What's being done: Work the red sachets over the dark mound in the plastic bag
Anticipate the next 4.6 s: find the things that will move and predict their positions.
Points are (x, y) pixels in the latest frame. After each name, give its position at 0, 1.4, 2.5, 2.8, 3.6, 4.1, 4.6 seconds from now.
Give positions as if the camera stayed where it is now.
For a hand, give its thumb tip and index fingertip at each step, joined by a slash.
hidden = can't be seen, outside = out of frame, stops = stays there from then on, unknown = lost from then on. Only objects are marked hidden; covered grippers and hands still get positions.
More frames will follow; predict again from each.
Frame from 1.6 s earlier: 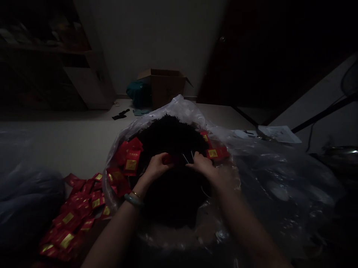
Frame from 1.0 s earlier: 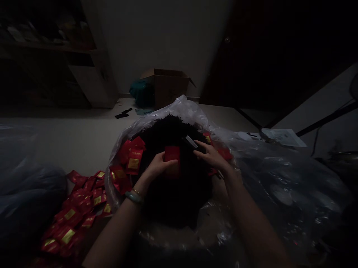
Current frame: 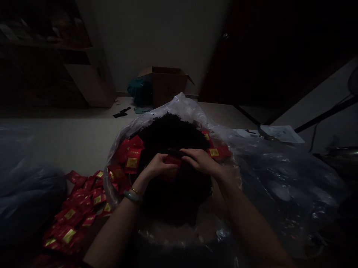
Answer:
red sachet with gold label: (172, 165) (171, 166) (171, 166) (167, 163) (173, 165) (174, 158) (174, 157)
left hand: (178, 167)/(177, 163) (174, 155)/(173, 152) (175, 157)/(173, 151) (173, 156)/(170, 147) (173, 151)/(172, 162) (172, 154)/(170, 150) (170, 153)/(168, 142)
right hand: (182, 157)/(176, 153) (179, 160)/(175, 156) (179, 159)/(175, 157) (181, 154)/(182, 145) (176, 155)/(177, 157) (179, 154)/(179, 154) (179, 153)/(179, 154)

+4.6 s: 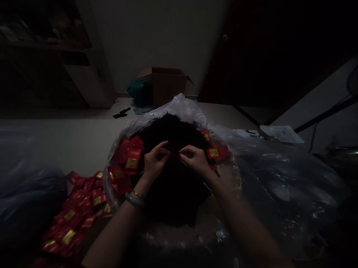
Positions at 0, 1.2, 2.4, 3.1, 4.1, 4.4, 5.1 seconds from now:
red sachet with gold label: (174, 157) (138, 134) hidden hidden hidden hidden hidden
red sachet with gold label: hidden hidden hidden hidden (137, 149) (132, 147) (179, 166)
red sachet with gold label: (132, 161) hidden (123, 164) (102, 180) hidden hidden hidden
left hand: (170, 154)/(168, 143) (146, 155)/(141, 147) (143, 194)/(145, 171) (134, 170)/(135, 163) (135, 154)/(136, 146) (142, 153)/(143, 152) (175, 167)/(177, 165)
right hand: (179, 154)/(178, 155) (185, 146)/(181, 137) (179, 151)/(177, 150) (190, 146)/(187, 145) (187, 169)/(185, 167) (185, 165)/(183, 163) (188, 161)/(183, 152)

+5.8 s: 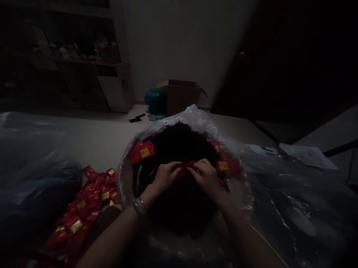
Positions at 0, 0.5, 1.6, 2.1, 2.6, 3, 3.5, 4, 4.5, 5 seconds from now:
red sachet with gold label: (188, 165) (191, 168) (190, 170) (188, 173) (183, 169) (181, 169) (176, 167) (176, 166) (174, 165) (179, 170)
left hand: (181, 169)/(184, 165) (187, 175)/(186, 163) (187, 176)/(186, 163) (185, 180)/(187, 167) (179, 177)/(181, 166) (180, 176)/(180, 164) (177, 174)/(175, 163) (178, 171)/(174, 162) (175, 170)/(172, 160) (178, 176)/(178, 167)
right hand: (189, 168)/(189, 171) (187, 168)/(190, 170) (187, 170)/(184, 173) (192, 164)/(184, 175) (193, 163)/(182, 172) (198, 164)/(188, 162) (186, 214)/(175, 183) (183, 190)/(175, 178) (185, 186)/(180, 179) (192, 173)/(190, 163)

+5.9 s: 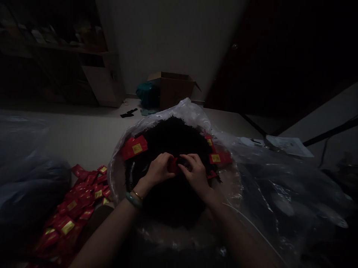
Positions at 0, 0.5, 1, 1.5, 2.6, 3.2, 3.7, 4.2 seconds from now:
red sachet with gold label: (173, 165) (165, 158) (166, 158) (173, 162) (175, 165) stops
left hand: (173, 172)/(173, 161) (171, 161)/(164, 151) (171, 161)/(165, 153) (172, 166)/(171, 159) (170, 168)/(173, 161) (172, 168)/(170, 165) (174, 170)/(176, 154) (180, 175)/(179, 164)
right hand: (181, 164)/(177, 157) (175, 192)/(168, 171) (175, 182)/(169, 177) (183, 163)/(182, 154) (178, 167)/(177, 166) (181, 165)/(178, 165) (180, 169)/(179, 168) (181, 166)/(178, 167)

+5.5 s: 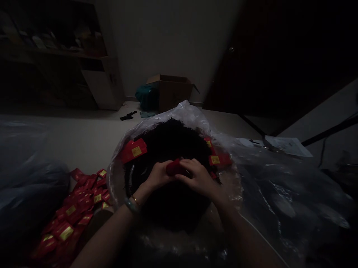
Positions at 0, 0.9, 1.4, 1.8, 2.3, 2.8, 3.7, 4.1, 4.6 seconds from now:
left hand: (180, 176)/(177, 168) (178, 171)/(174, 164) (171, 171)/(168, 167) (170, 169)/(171, 166) (173, 174)/(172, 151) (175, 167)/(170, 165) (174, 165)/(176, 157) (168, 166)/(167, 165) (171, 169)/(168, 168)
right hand: (177, 174)/(174, 167) (179, 168)/(177, 157) (177, 171)/(179, 171) (179, 168)/(177, 168) (181, 171)/(178, 172) (181, 167)/(180, 158) (181, 160)/(179, 159) (179, 165)/(175, 164) (176, 169)/(175, 169)

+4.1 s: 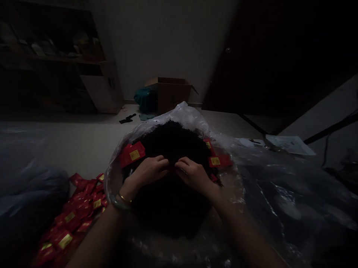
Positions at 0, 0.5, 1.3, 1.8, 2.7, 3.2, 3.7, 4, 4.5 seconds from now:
black corded handheld heat sealer: hidden hidden hidden hidden hidden hidden hidden (186, 170) (195, 155)
red sachet with gold label: (172, 168) (171, 172) (172, 170) (173, 168) (174, 179) (174, 183) (172, 173) (167, 165) (168, 167)
left hand: (167, 170)/(166, 168) (169, 173)/(166, 172) (172, 168)/(170, 167) (170, 167)/(167, 164) (173, 165)/(170, 166) (175, 164)/(172, 169) (181, 175)/(178, 169) (176, 163)/(173, 160) (176, 165)/(174, 161)
right hand: (177, 169)/(173, 167) (174, 173)/(174, 173) (175, 168)/(173, 165) (177, 165)/(175, 161) (177, 164)/(176, 165) (175, 167)/(175, 167) (178, 159)/(176, 160) (189, 183)/(190, 171) (193, 163)/(193, 152)

